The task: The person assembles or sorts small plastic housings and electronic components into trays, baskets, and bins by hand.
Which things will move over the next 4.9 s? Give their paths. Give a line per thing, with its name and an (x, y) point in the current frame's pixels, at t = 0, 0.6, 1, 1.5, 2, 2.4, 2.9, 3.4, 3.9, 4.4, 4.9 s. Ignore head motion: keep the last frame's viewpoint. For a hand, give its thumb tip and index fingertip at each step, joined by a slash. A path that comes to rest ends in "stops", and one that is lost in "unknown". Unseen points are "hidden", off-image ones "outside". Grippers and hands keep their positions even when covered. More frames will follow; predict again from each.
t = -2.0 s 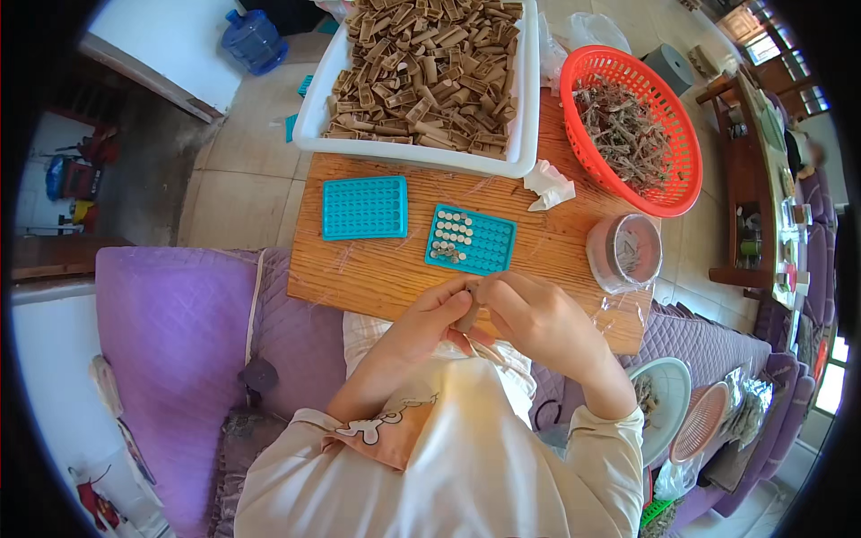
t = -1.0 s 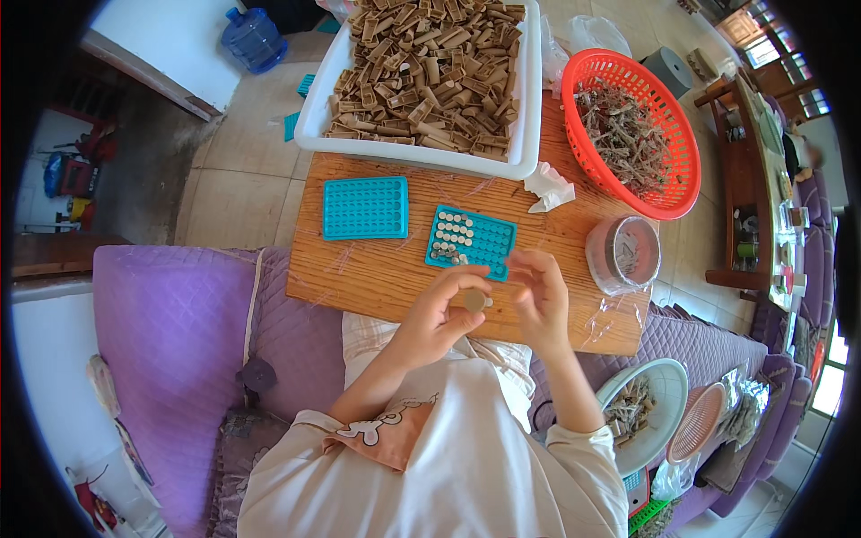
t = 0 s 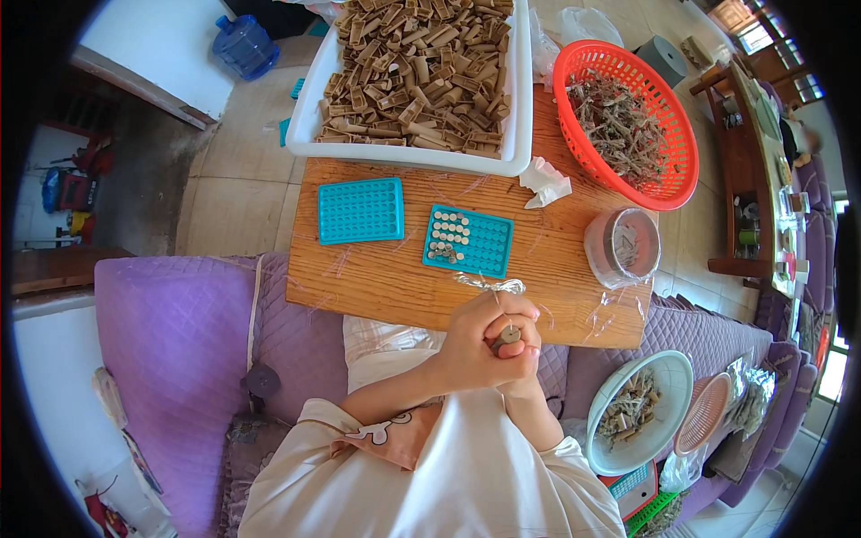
brown cylindrical LED light: (509, 338) (636, 397) hidden hidden hidden hidden hidden hidden hidden hidden hidden
brown plastic housing half: hidden hidden hidden hidden (354, 95) (375, 98) (458, 239) (446, 268) (447, 258) (466, 258) (478, 264)
LED component with flame-shaped tip: hidden hidden hidden hidden hidden (663, 85) (509, 228) (495, 264) (510, 258) (520, 265) (496, 274)
left hand: (528, 347)/(530, 310) (487, 161)/(482, 148) (409, 121)/(401, 106) (390, 99)/(389, 98) (365, 87)/(354, 80) (389, 92)/(376, 78) (494, 235)/(502, 209) (486, 273)/(486, 249) (446, 238)/(459, 216) (467, 253)/(475, 226) (475, 279)/(485, 236)
right hand: (502, 343)/(486, 328) (651, 396)/(646, 390) (705, 332)/(713, 328) (598, 95)/(597, 97) (597, 89)/(602, 90) (691, 78)/(691, 76) (528, 242)/(528, 219) (524, 276)/(521, 255) (522, 269)/(529, 253) (518, 276)/(531, 261) (499, 284)/(512, 279)

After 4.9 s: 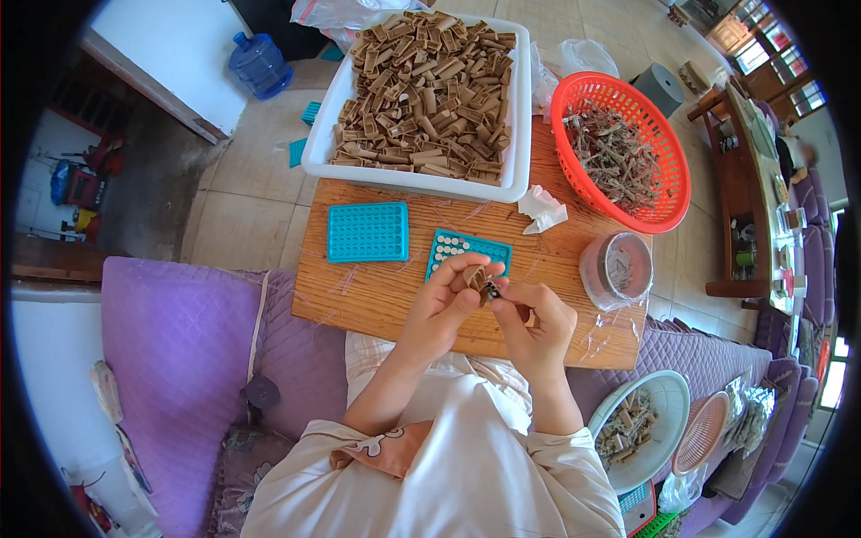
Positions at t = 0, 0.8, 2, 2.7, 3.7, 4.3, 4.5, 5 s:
brown plastic housing half: (476, 281) (478, 285) (472, 285) (474, 316) (427, 314) (432, 315) (433, 316) (449, 312)
LED component with flame-shaped tip: (492, 291) (481, 291) (472, 284) (475, 321) (428, 312) (433, 314) (435, 314) (451, 307)
teal tray of button batteries: (470, 261) (470, 261) (470, 261) (470, 261) (481, 291) stops
left hand: (473, 294)/(483, 256) (481, 305)/(486, 265) (452, 272)/(474, 258) (482, 329)/(483, 308) (426, 308)/(434, 293) unknown
right hand: (496, 300)/(508, 295) (488, 307)/(493, 302) (493, 312)/(503, 280) (472, 324)/(481, 293) (492, 263)/(498, 253) (504, 271)/(506, 257) (509, 279)/(508, 268) (462, 313)/(466, 306)

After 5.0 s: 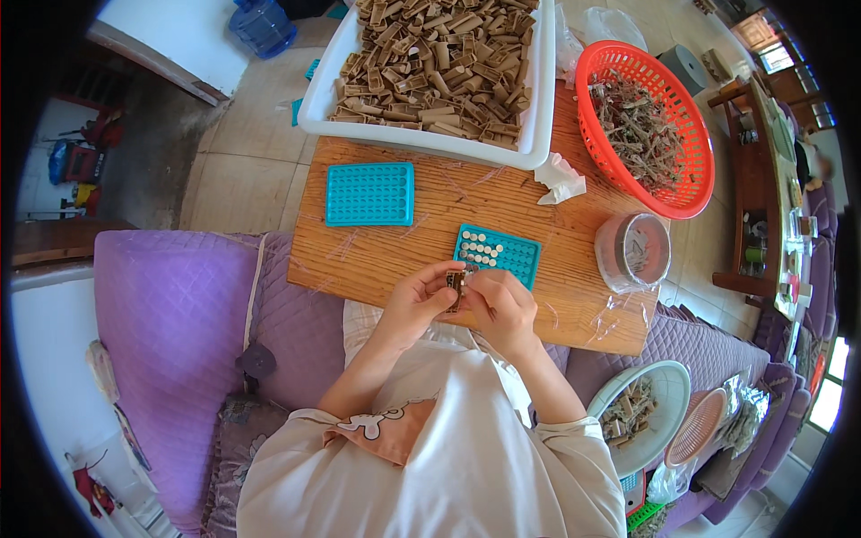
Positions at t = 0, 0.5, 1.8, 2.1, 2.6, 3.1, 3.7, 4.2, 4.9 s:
brown plastic housing half: (455, 285) (445, 285) (447, 281) (452, 282) (462, 277) (458, 279) (447, 280) (423, 280) (415, 277)
LED component with flame-shaped tip: (457, 280) (448, 281) hidden hidden hidden hidden hidden (438, 277) (427, 275)
silver button battery: hidden hidden hidden (488, 256) (469, 272) (461, 278) hidden hidden hidden
left hand: (455, 292)/(461, 265) (444, 274)/(456, 261) (449, 276)/(458, 265) (456, 277)/(465, 267) (464, 280)/(474, 264) (461, 287)/(469, 271) (454, 287)/(463, 276) (427, 275)/(437, 266) (422, 279)/(430, 265)
right hand: (469, 288)/(473, 281) (506, 254)/(507, 242) (500, 259)/(504, 242) (494, 258)/(494, 242) (476, 274)/(483, 268) (473, 285)/(475, 278) (461, 282)/(452, 248) (423, 125)/(417, 115) (394, 56)/(379, 45)

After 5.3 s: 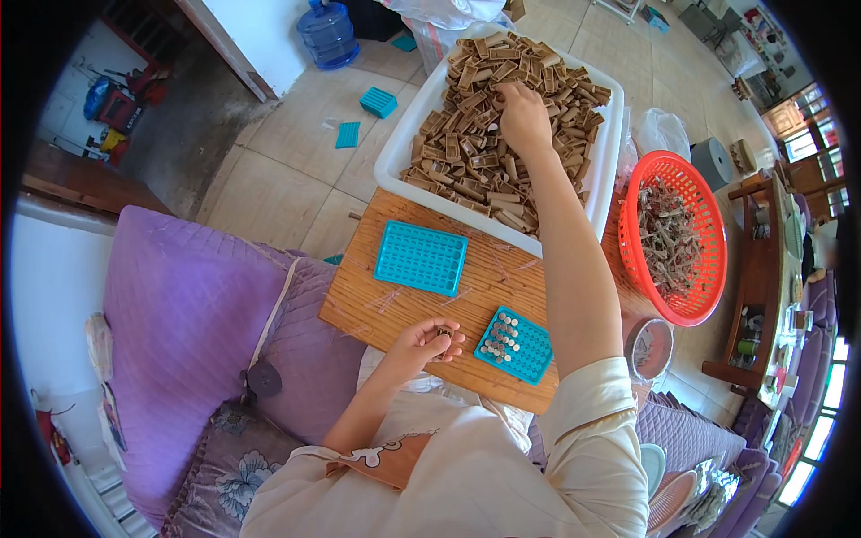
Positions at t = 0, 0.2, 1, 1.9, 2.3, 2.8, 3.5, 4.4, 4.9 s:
brown plastic housing half: (441, 336) (438, 334) (407, 280) (433, 319) (455, 327) (434, 326) (475, 311) (530, 320) (544, 320)
LED component with flame-shaped tip: (451, 336) (447, 333) (423, 270) (452, 318) (474, 327) (452, 326) (493, 305) (542, 295) (531, 283)
brown plastic housing half: hidden hidden hidden hidden hidden hidden (616, 222) (538, 319) (552, 322)
left hand: (448, 338)/(456, 328) (446, 333)/(452, 323) (407, 273)/(411, 261) (432, 310)/(440, 291) (457, 322)/(467, 305) (432, 320)/(444, 302) (466, 304)/(479, 283) (529, 331)/(536, 299) (558, 339)/(556, 311)
right hand: (507, 107)/(497, 90) (477, 136)/(473, 117) (549, 63)/(549, 58) (558, 244)/(543, 227) (584, 205)/(574, 197) (517, 203)/(541, 207) (612, 238)/(604, 216) (533, 337)/(549, 320) (525, 326)/(534, 326)

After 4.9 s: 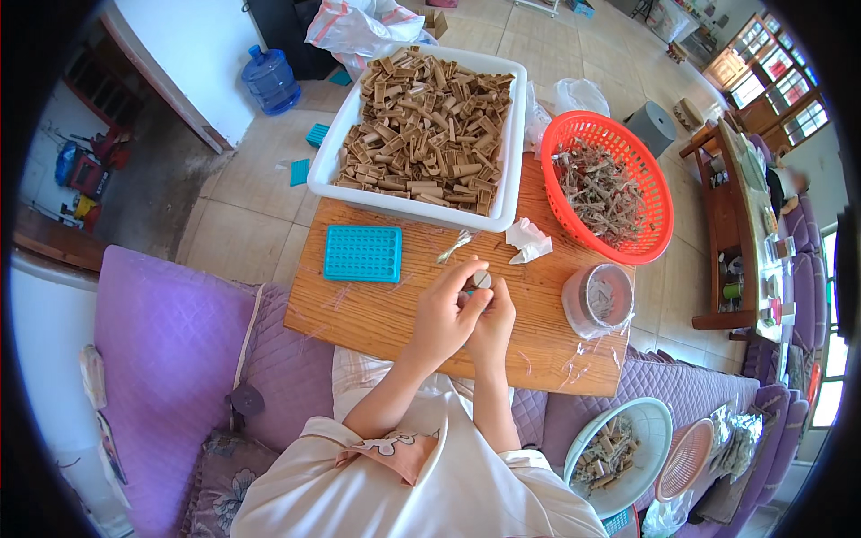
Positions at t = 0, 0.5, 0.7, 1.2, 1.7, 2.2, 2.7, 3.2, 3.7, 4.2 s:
brown plastic housing half: (476, 280) (487, 305) (478, 302) (432, 278) (424, 273) (445, 278) (437, 287) (433, 288) (435, 281) (432, 280)
LED component with flame-shaped tip: (455, 247) (453, 281) (451, 276) (460, 265) (451, 269) (463, 273) (468, 297) (463, 305) stops
brown plastic housing half: (484, 280) (494, 305) (484, 302) (437, 276) (429, 273) (450, 276) (443, 285) (438, 288) (440, 280) (437, 279)
left hand: (491, 291)/(482, 266) (501, 314)/(496, 287) (495, 315)/(489, 286) (418, 280)/(440, 264) (407, 263)/(440, 252) (430, 272)/(450, 252) (422, 273)/(447, 264) (416, 273)/(446, 264) stops
right hand: (462, 292)/(472, 290) (473, 312)/(470, 295) (458, 305)/(465, 299) (556, 299)/(563, 287) (600, 299)/(604, 297) (608, 293)/(608, 285) (620, 289)/(622, 288) (620, 287)/(619, 288) (616, 293)/(618, 287) (615, 299)/(614, 292)

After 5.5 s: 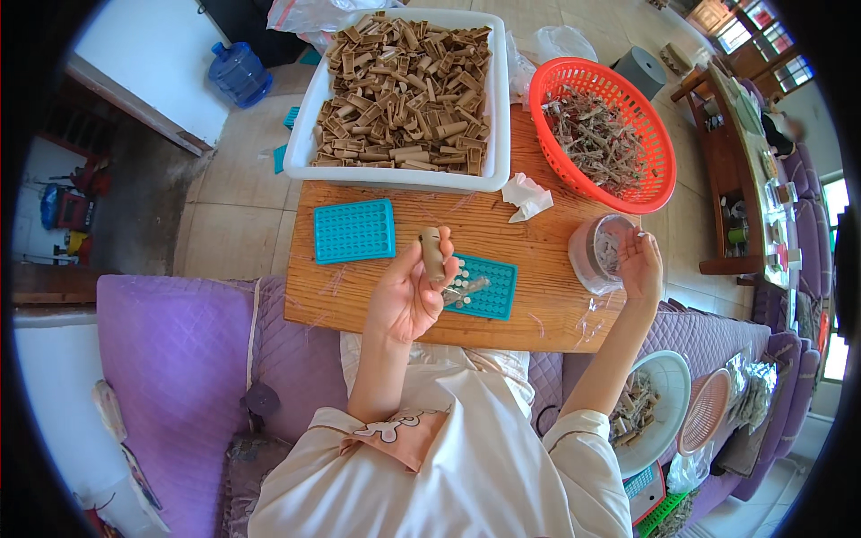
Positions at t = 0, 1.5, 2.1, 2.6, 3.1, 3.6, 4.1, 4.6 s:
brown plastic housing half: (430, 256) (465, 273) (462, 257) (499, 272) (508, 283) (666, 394) hidden hidden
brown plastic housing half: (436, 254) (470, 272) (467, 257) (504, 271) (513, 283) (669, 394) hidden hidden
small clear plastic tab: (639, 233) (474, 255) hidden hidden hidden hidden hidden hidden
left hand: (408, 243)/(443, 228) (452, 254)/(475, 250) (464, 253)/(472, 235) (510, 280)/(503, 256) (522, 296)/(511, 272) (469, 146)/(445, 136) (469, 160)/(453, 149) (463, 163)/(457, 141)
right hand: (643, 237)/(641, 236) (482, 259)/(484, 255) (479, 275)/(490, 259) (502, 290)/(507, 272) (502, 307)/(509, 297) (668, 401)/(679, 396) (658, 172)/(662, 164) (650, 153)/(650, 141)

